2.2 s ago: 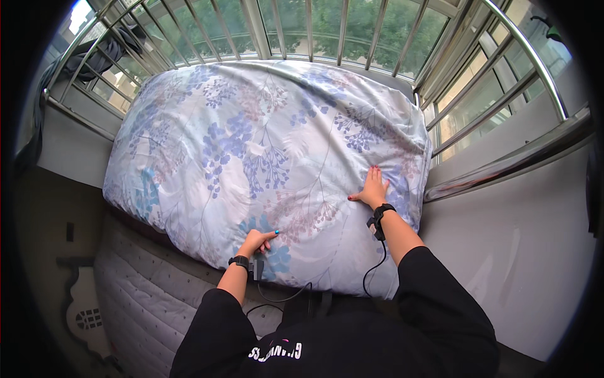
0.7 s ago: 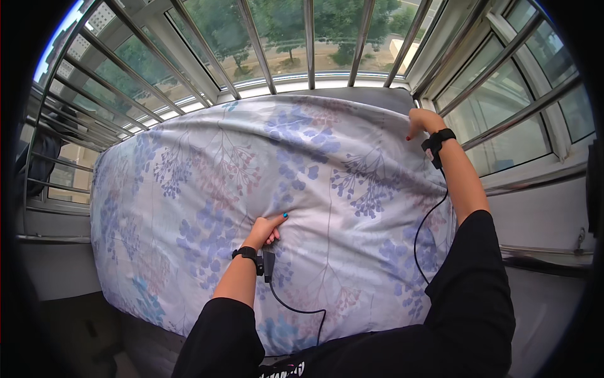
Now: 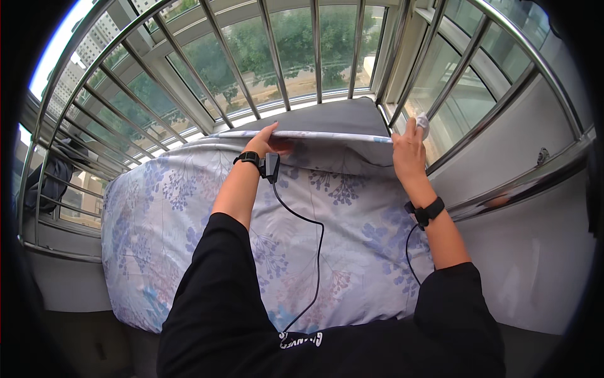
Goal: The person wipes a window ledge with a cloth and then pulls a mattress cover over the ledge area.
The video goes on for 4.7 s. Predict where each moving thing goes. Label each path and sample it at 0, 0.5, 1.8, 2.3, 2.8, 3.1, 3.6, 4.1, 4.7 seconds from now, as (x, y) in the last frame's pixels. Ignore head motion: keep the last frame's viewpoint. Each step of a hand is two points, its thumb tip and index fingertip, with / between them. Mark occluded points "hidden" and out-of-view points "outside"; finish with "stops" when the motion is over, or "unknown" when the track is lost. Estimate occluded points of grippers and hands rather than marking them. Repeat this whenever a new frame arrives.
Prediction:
floral mattress cover: (269, 227) (289, 184) (305, 196) (301, 198) (295, 206) (262, 215) (271, 253) (286, 277) (318, 274)
left hand: (273, 121)/(281, 134) (265, 85)/(276, 90) (274, 83)/(279, 88) (286, 102)/(290, 108) (289, 108)/(288, 113) (320, 163)/(309, 145) (313, 297)/(300, 284) (345, 348)/(338, 340) outside
right hand: (395, 139)/(397, 138) (387, 75)/(386, 76) (390, 74)/(390, 74) (381, 91)/(382, 91) (339, 183)/(357, 162) (367, 251)/(370, 230) (424, 307)/(429, 290) (430, 297)/(430, 291) (416, 313)/(423, 307)

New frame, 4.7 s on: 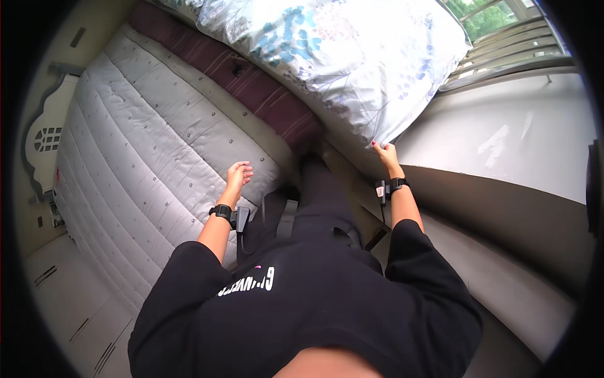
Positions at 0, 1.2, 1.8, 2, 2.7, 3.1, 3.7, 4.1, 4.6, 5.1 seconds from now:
floral mattress cover: (340, 43) outside (301, 26) (299, 22) (283, 4) (301, 25) (313, 27) (315, 26) (323, 23) (337, 12)
left hand: (242, 164)/(247, 161) (258, 41)/(268, 36) (336, 169)/(332, 162) (339, 168)/(334, 163) (206, 29)/(224, 23) (244, 108)/(252, 108) (241, 142)/(246, 139) (240, 104)/(241, 102) (290, 81)/(290, 68) outside
right hand: (372, 140)/(377, 147) (413, 8)/(407, 7) (426, 122)/(413, 114) (365, 130)/(354, 127) (392, 69)/(377, 62) (376, 148)/(375, 139) (375, 118)/(383, 128) (432, 67)/(431, 66) (401, 107)/(405, 118) (401, 147)/(402, 150)

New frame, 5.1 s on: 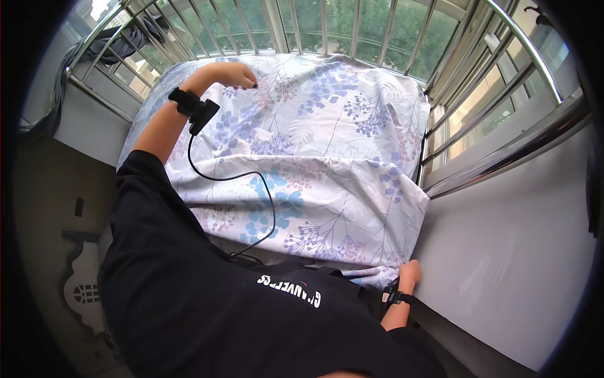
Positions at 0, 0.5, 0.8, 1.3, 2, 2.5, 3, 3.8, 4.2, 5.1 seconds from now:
floral mattress cover: (288, 156) (306, 123) (299, 117) (298, 121) (290, 140) (314, 117) (306, 106) (293, 138) (293, 138) (284, 215)
left hand: (253, 85)/(254, 86) (298, 101)/(288, 100) (302, 73)/(295, 64) (320, 70)/(313, 64) (294, 53)/(303, 56) (304, 41)/(304, 31) (304, 64)/(303, 55) (330, 117)/(332, 98) (230, 161)/(223, 149) (221, 257)/(219, 256)
right hand: (405, 264)/(408, 264) (416, 135)/(419, 141) (409, 107)/(411, 117) (397, 110)/(415, 116) (416, 102)/(414, 99) (436, 70)/(438, 70) (420, 85)/(428, 88) (334, 183)/(370, 157) (325, 175)/(359, 145) (393, 273)/(393, 275)

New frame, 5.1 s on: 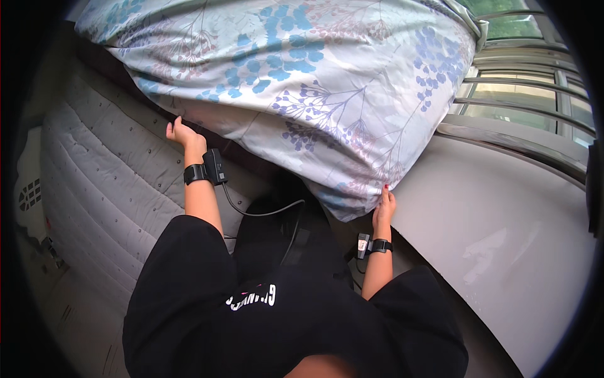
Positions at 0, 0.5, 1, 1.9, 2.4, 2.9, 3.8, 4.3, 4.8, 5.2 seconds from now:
floral mattress cover: (297, 66) (313, 77) (311, 47) (284, 39) (316, 57) (300, 31) outside outside (360, 5) (358, 1)
left hand: (184, 108)/(181, 109) (253, 144)/(263, 140) (261, 160)/(264, 158) (288, 123)/(298, 118) (256, 128)/(279, 114) (236, 103)/(254, 94) (160, 36)/(148, 31) (344, 11)/(330, 11) (342, 6)/(326, 3) (347, 10)/(335, 11)
right hand: (386, 186)/(382, 188) (393, 180)/(390, 177) (389, 178)/(384, 183) (357, 169)/(337, 168) (358, 177)/(349, 163) (360, 185)/(358, 171) (399, 92)/(420, 97) (429, 100)/(429, 102) (438, 118)/(429, 118) (427, 126)/(421, 129)

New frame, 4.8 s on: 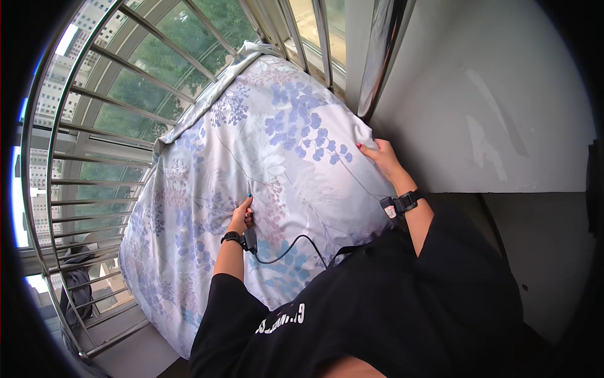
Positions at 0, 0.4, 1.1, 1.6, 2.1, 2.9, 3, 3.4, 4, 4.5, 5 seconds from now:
floral mattress cover: (250, 194) (245, 186) (263, 190) (259, 188) (235, 189) (244, 189) (245, 187) (238, 185) (239, 175) (236, 180) (247, 175)
left hand: (248, 195)/(246, 209) (252, 192)/(254, 202) (324, 200)/(318, 181) (373, 193)/(379, 172) (242, 199)/(226, 192) (243, 207)/(228, 199) (242, 207)/(227, 198) (267, 166)/(254, 151) (320, 129)/(316, 113) (308, 142)/(305, 124) (257, 165)/(250, 151)
right hand: (360, 143)/(360, 145) (368, 135)/(370, 140) (400, 175)/(397, 178) (418, 198)/(417, 197) (341, 112)/(340, 112) (332, 100)/(340, 98) (334, 102)/(341, 99) (337, 97)/(340, 97) (321, 117)/(329, 111) (320, 114)/(330, 108) (343, 143)/(353, 130)

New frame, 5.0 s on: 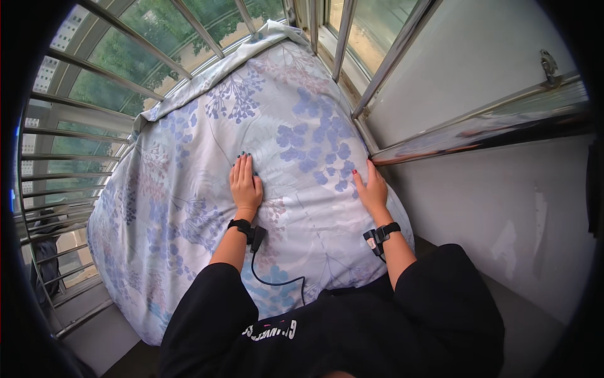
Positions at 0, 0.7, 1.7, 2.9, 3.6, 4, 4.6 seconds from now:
floral mattress cover: (241, 184) (233, 184) (234, 179) (218, 176) (200, 219) (200, 222) (214, 215)
left hand: (254, 175)/(248, 156) (367, 151)/(363, 146) (364, 156)/(361, 153) (245, 156)/(236, 180) (182, 137)/(210, 126) (173, 65)/(208, 64) (222, 124)/(229, 88)
right hand: (356, 173)/(369, 160) (347, 174)/(353, 163) (386, 183)/(385, 189) (280, 40)/(283, 39) (222, 129)/(237, 116) (221, 99)/(227, 96) (251, 78)/(257, 94)

